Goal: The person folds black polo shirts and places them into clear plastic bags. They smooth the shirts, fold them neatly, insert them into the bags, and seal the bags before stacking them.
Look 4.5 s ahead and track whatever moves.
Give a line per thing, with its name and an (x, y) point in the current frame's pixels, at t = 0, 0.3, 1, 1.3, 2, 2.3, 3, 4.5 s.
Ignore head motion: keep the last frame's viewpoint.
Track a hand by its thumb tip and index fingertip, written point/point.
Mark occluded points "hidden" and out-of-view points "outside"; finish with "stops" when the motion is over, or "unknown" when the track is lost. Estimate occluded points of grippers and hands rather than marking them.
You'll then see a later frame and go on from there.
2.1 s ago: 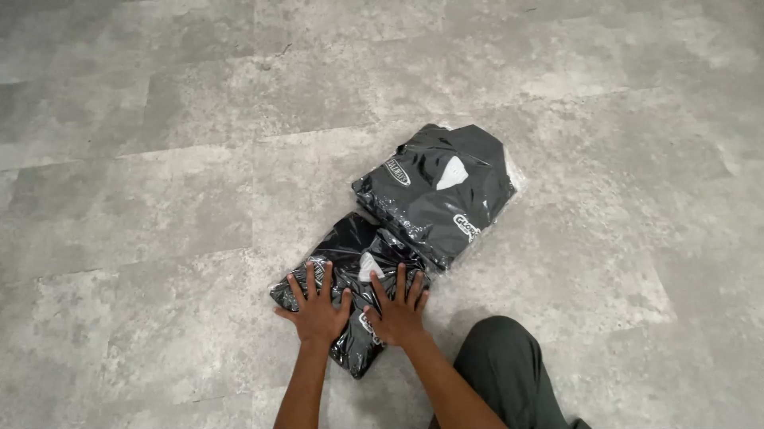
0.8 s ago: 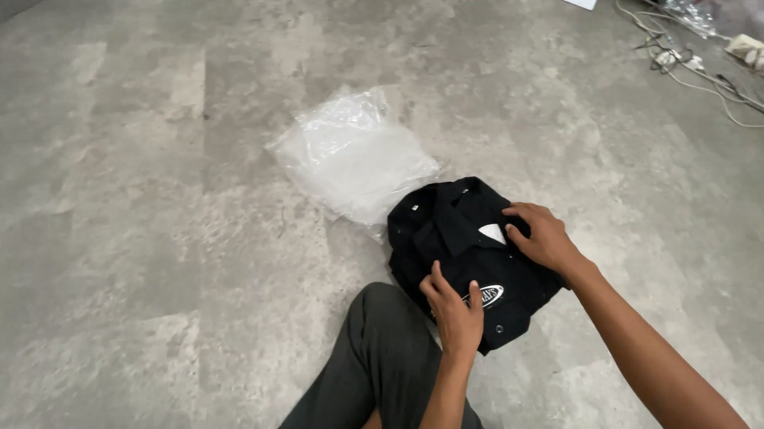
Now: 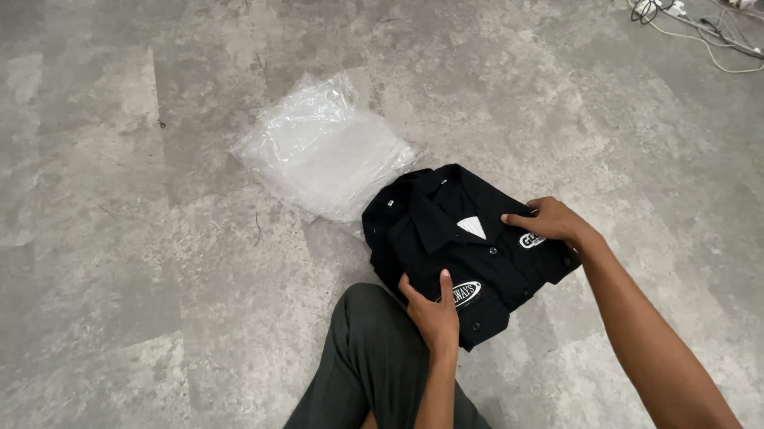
folded black collared shirt with white logos: (485, 251) (488, 252) (484, 250) (480, 259) (468, 279) (426, 280) (186, 374) (197, 375)
left hand: (446, 270)/(409, 272) (446, 271)/(408, 275) (440, 267)/(409, 264) (431, 272)/(397, 265) (418, 282)/(380, 262) (374, 292)/(338, 272) outside (191, 388)/(150, 382)
right hand: (500, 219)/(520, 224) (497, 221)/(516, 230) (515, 216)/(531, 221) (520, 222)/(514, 229) (510, 252)/(508, 240) (465, 247)/(472, 223) (199, 324)/(188, 273) (195, 372)/(177, 339)

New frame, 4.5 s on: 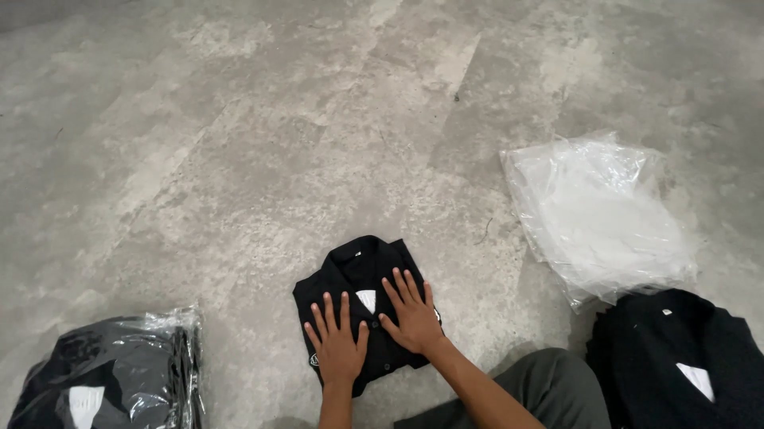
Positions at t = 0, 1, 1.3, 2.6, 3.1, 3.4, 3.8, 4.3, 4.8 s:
clear plastic bag: hidden (707, 201) (728, 232) (356, 391) outside (240, 424) (229, 396) (223, 375) (221, 364)
left hand: (364, 322)/(344, 294) (542, 297)/(541, 285) (518, 271)/(515, 268) (327, 330)/(340, 317) (255, 334)/(277, 325) (226, 330)/(226, 328) (275, 307)/(268, 294) (336, 323)/(319, 306) (334, 318)/(318, 305)
right hand: (380, 314)/(384, 279) (584, 255)/(580, 239) (527, 289)/(516, 264) (393, 343)/(390, 348) (357, 337)/(361, 350) (373, 315)/(369, 314) (367, 316)/(367, 314) (362, 305)/(359, 309) (382, 266)/(405, 260)

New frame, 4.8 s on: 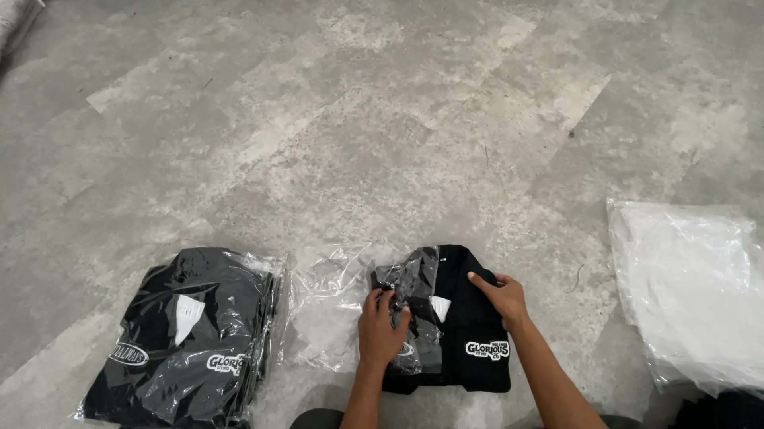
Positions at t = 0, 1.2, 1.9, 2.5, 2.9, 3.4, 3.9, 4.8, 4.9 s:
folded black collared shirt with white logos: (441, 321) (502, 239) (515, 305) (517, 307) (524, 312) (537, 321) (534, 315) stops
clear plastic bag: (362, 311) (379, 304) (412, 306) (449, 331) (449, 331) (449, 331) (449, 331) (418, 334) (415, 323)
left hand: (406, 309)/(393, 293) (397, 312)/(388, 299) (410, 314)/(404, 296) (475, 308)/(452, 296) (487, 314)/(462, 298) (525, 336)/(501, 314) (530, 328)/(517, 321) (443, 359)/(423, 331) (434, 351)/(420, 327)
right hand: (469, 275)/(488, 277) (556, 265)/(578, 239) (603, 329)/(588, 324) (552, 324)/(562, 314) (564, 330)/(572, 309) (538, 350)/(561, 293) (511, 343)/(553, 308) (509, 351)/(553, 307) (520, 351)/(561, 307)

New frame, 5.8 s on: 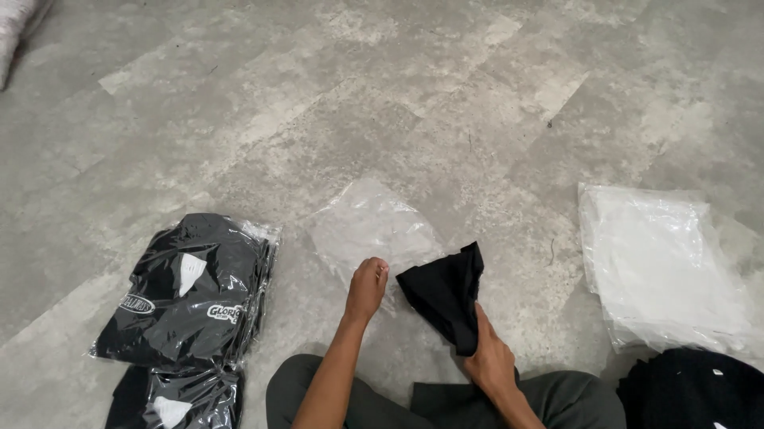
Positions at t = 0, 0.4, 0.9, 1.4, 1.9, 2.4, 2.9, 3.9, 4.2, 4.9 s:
folded black collared shirt with white logos: (456, 305) (430, 328) (430, 332) (427, 312) (427, 307) (418, 279) (427, 275) (412, 250) (413, 253) (406, 228)
clear plastic bag: (375, 238) (362, 244) (363, 250) (374, 240) (391, 234) (404, 212) (409, 220) (411, 220) (413, 228) (406, 222)
left hand: (386, 269)/(388, 271) (395, 268)/(396, 269) (390, 278)/(387, 269) (391, 272)/(392, 270) (399, 278)/(401, 269) (411, 280)/(415, 277) (415, 295)/(380, 283) (411, 303)/(412, 296) (402, 302)/(395, 297) (413, 314)/(405, 302)
right hand: (469, 350)/(476, 301) (455, 360)/(445, 317) (458, 361)/(429, 325) (444, 345)/(440, 300) (438, 344)/(441, 301) (435, 324)/(435, 283) (439, 306)/(442, 279) (421, 273)/(424, 247) (429, 298)/(431, 260) (409, 260)/(428, 224)

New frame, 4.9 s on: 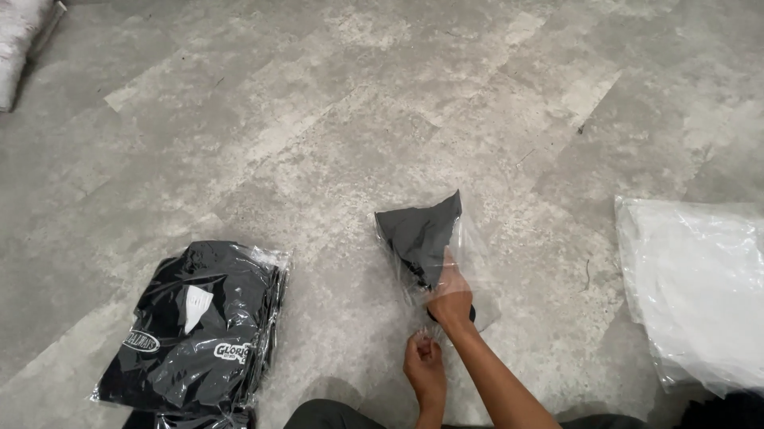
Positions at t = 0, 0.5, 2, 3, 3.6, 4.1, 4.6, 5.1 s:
folded black collared shirt with white logos: (425, 250) (427, 258) (432, 260) (418, 248) (429, 266) stops
clear plastic bag: (430, 260) (430, 264) (433, 266) (424, 260) (431, 273) stops
left hand: (434, 342)/(425, 329) (425, 319)/(384, 311) (406, 340)/(407, 329) (410, 344)/(399, 331) (415, 352)/(385, 320) (403, 339)/(413, 335) (400, 369)/(410, 341) (387, 358)/(391, 355)
right hand: (429, 285)/(449, 245) (443, 287)/(464, 257) (396, 298)/(418, 252) (411, 294)/(421, 243) (455, 351)/(455, 323) (480, 325)/(482, 329) (493, 362)/(485, 337) (503, 339)/(503, 338)

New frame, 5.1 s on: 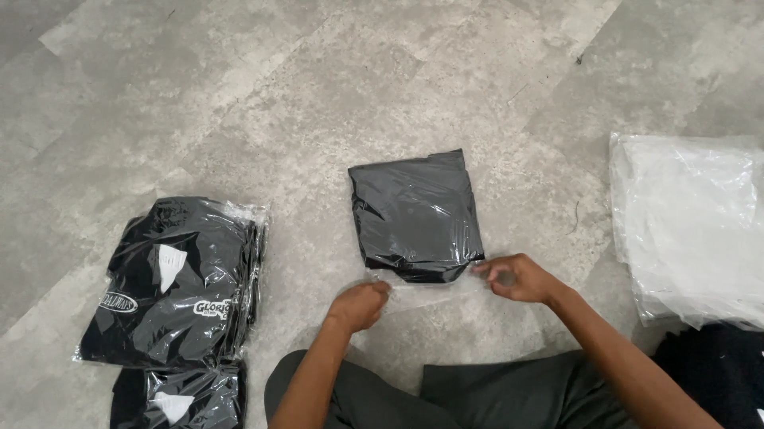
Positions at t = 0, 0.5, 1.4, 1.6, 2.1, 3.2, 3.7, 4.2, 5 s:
clear plastic bag: (418, 226) (415, 220) (414, 221) (414, 217) (415, 217) (413, 211) (412, 210) (412, 211) (417, 217)
left hand: (373, 308)/(377, 305) (373, 275)/(373, 279) (374, 275)/(361, 288) (373, 268)/(359, 283) (372, 270)/(364, 282) (431, 263)/(425, 217) (430, 260)/(424, 215) (427, 261)/(424, 218) (455, 278)/(454, 255)
right hand: (486, 286)/(487, 285) (490, 263)/(486, 267) (482, 259)/(489, 259) (482, 259)/(494, 257) (484, 254)/(494, 254) (430, 260)/(421, 216) (430, 256)/(424, 213) (429, 258)/(421, 214) (423, 171)/(421, 140)

